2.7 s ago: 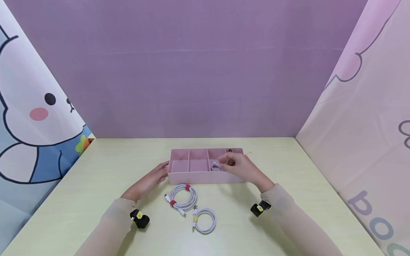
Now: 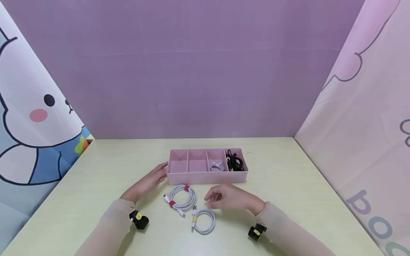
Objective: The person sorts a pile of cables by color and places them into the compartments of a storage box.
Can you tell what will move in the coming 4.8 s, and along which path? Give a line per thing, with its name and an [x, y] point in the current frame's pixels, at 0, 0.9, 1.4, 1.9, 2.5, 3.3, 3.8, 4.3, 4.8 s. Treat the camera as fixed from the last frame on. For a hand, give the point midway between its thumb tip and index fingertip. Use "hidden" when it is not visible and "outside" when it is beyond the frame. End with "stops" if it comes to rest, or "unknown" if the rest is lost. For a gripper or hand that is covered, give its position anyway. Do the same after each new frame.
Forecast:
coiled white cable with yellow tie: [204, 221] [204, 221] [204, 222] [205, 221] [207, 219] [207, 213] [207, 206] [209, 203] hidden
right hand: [206, 206] [204, 212] [204, 214] [206, 213] [207, 210] [208, 204] [208, 197] [210, 195] unknown

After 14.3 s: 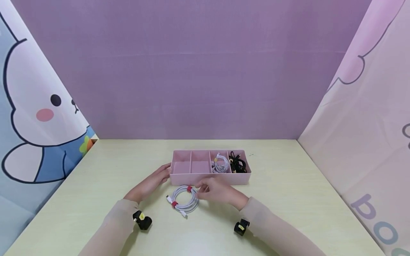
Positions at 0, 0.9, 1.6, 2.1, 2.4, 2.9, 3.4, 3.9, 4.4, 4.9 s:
coiled white cable with red ties: [184, 199] [184, 199] [186, 207] [188, 206] [188, 206] [190, 202] [193, 201] [196, 198] [198, 195] [201, 191]
right hand: [194, 193] [188, 196] [191, 199] [191, 198] [190, 198] [192, 193] [195, 191] [197, 187] [200, 184] [204, 180]

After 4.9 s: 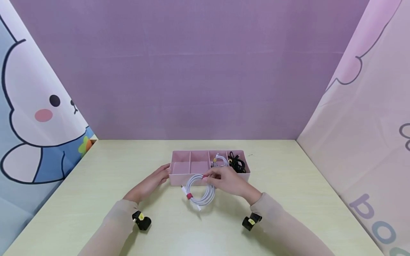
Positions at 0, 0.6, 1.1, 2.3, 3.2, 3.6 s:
coiled white cable with red ties: [200, 191] [204, 183] [207, 179] [214, 169] [220, 163] hidden
right hand: [203, 180] [207, 173] [210, 169] [217, 162] [224, 155] unknown

